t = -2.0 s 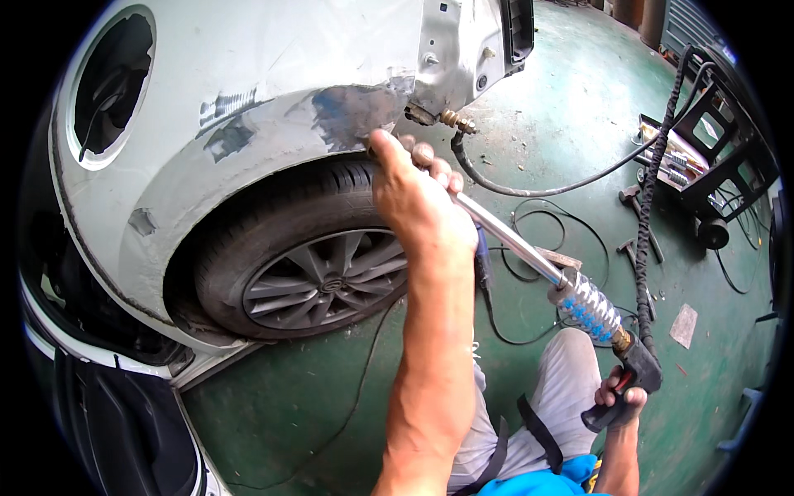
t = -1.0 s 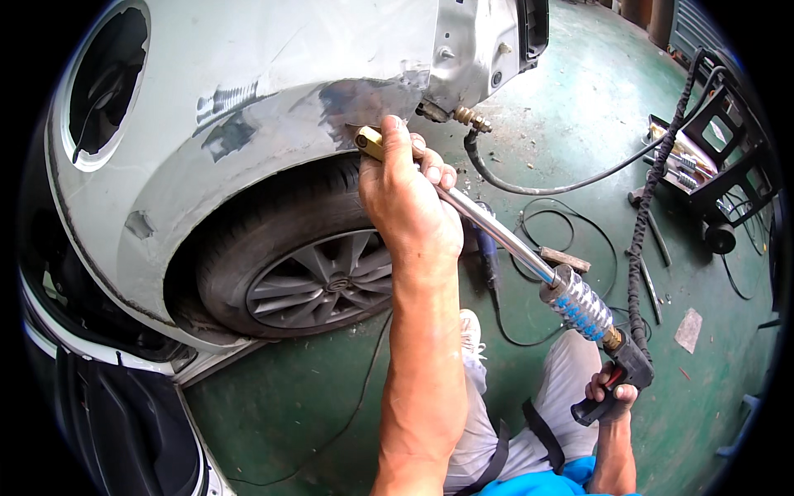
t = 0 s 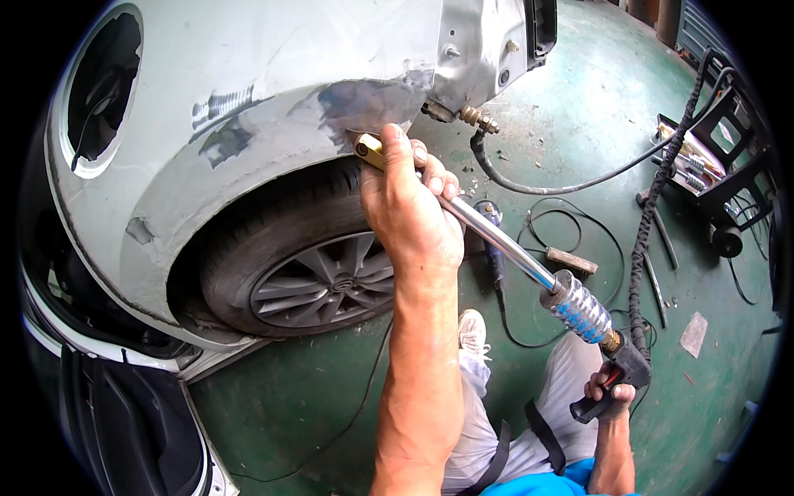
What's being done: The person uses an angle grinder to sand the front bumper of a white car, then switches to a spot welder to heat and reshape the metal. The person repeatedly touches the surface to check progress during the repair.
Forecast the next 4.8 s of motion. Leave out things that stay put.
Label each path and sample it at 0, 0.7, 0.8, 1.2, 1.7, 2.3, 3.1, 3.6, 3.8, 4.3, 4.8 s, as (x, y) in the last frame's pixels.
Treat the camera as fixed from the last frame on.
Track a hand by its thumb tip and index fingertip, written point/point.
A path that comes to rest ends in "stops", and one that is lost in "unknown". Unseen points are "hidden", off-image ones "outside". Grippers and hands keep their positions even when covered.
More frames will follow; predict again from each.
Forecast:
spot welder gun with slide hammer: (530, 264) (523, 258) (523, 253) (521, 250) (538, 262) (536, 259) (538, 261) (535, 266) (534, 265) (516, 254) (525, 268)
left hand: (384, 126)/(404, 143) (575, 240)/(576, 247) (569, 231)/(569, 238) (567, 231)/(565, 233) (352, 141)/(405, 134) (356, 136)/(399, 141) (355, 138)/(398, 147) (353, 133)/(395, 145) (395, 147)/(433, 158) (552, 227)/(551, 227) (347, 164)/(400, 149)
right hand: (618, 390)/(606, 372) (622, 387)/(611, 364) (622, 388)/(612, 364) (624, 388)/(615, 363) (626, 392)/(617, 368) (629, 390)/(621, 366) (632, 394)/(621, 373) (635, 398)/(622, 378) (635, 396)/(621, 374) (628, 390)/(614, 372) (623, 395)/(612, 373)

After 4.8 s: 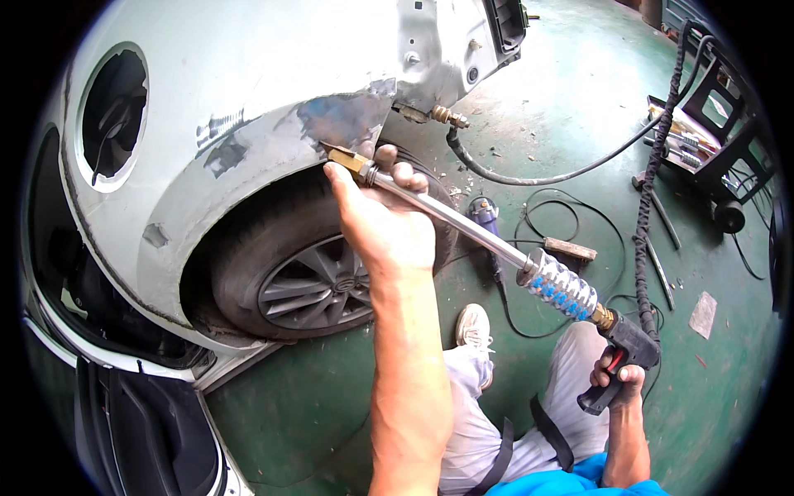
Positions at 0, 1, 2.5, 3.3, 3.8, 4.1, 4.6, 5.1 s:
spot welder gun with slide hammer: (502, 249) (517, 249) (522, 250) (513, 244) (514, 245) (507, 240) (498, 232) (507, 241)
left hand: (332, 167)/(377, 151) (357, 142)/(392, 137) (339, 151)/(374, 144) (330, 142)/(372, 136) (332, 143)/(375, 136) (425, 163)/(465, 172) (536, 215)/(542, 218) (319, 152)/(361, 133)
right hand: (624, 376)/(611, 354) (619, 382)/(609, 360) (624, 397)/(618, 368) (626, 380)/(615, 356) (626, 380)/(616, 358) (627, 377)/(615, 343) stops

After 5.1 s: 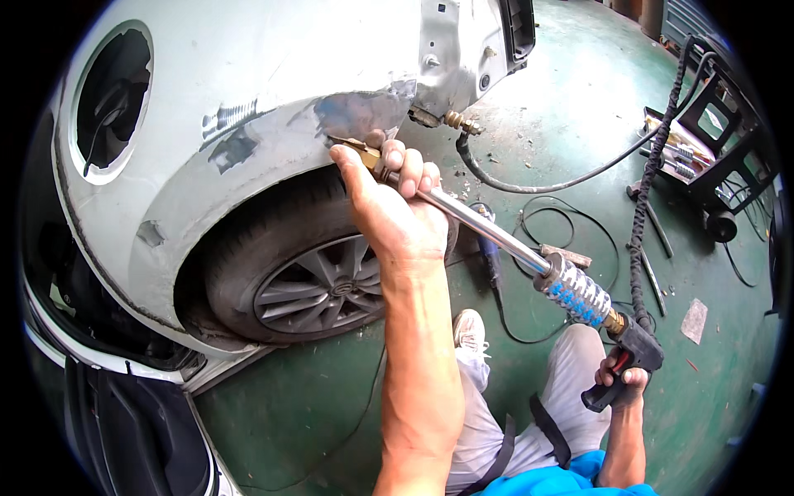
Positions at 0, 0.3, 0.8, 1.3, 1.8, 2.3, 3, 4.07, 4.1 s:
spot welder gun with slide hammer: (517, 249) (524, 259) (532, 266) (654, 253) (602, 240) (576, 238) (560, 236) (576, 236) (583, 235)
left hand: (329, 151)/(375, 133) (327, 153)/(370, 149) (449, 140)/(430, 105) (337, 175)/(324, 115) (368, 185)/(384, 129) (359, 184)/(353, 130) (353, 170)/(349, 108) (283, 212)/(239, 165) (287, 206)/(243, 159)
right hand: (628, 378)/(616, 355) (625, 392)/(613, 368) (611, 389)/(596, 389) (619, 390)/(611, 354) (613, 388)/(600, 357) (612, 381)/(600, 382) (610, 374)/(600, 372) (611, 388)/(601, 381) (611, 387)/(602, 384)

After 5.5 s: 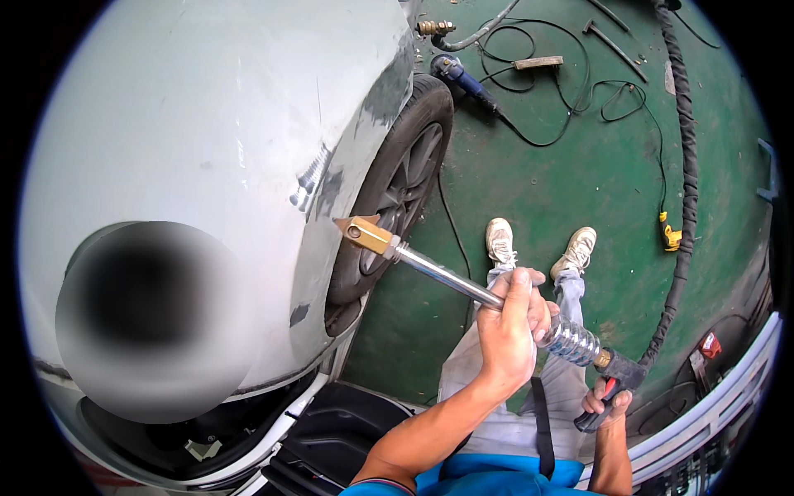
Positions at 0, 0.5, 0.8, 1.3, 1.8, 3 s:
spot welder gun with slide hammer: (490, 300) (521, 382) (488, 326) (475, 308) stops
left hand: (520, 274)/(542, 282) (529, 347)/(542, 356) (516, 298)/(533, 305) (502, 276)/(523, 284) (498, 273)/(518, 280) (511, 285)/(523, 280)
right hand: (619, 403)/(599, 395) (599, 450)/(581, 445) (610, 413)/(586, 409) (599, 401)/(577, 397) (596, 397)/(575, 393) (594, 384)/(574, 376)

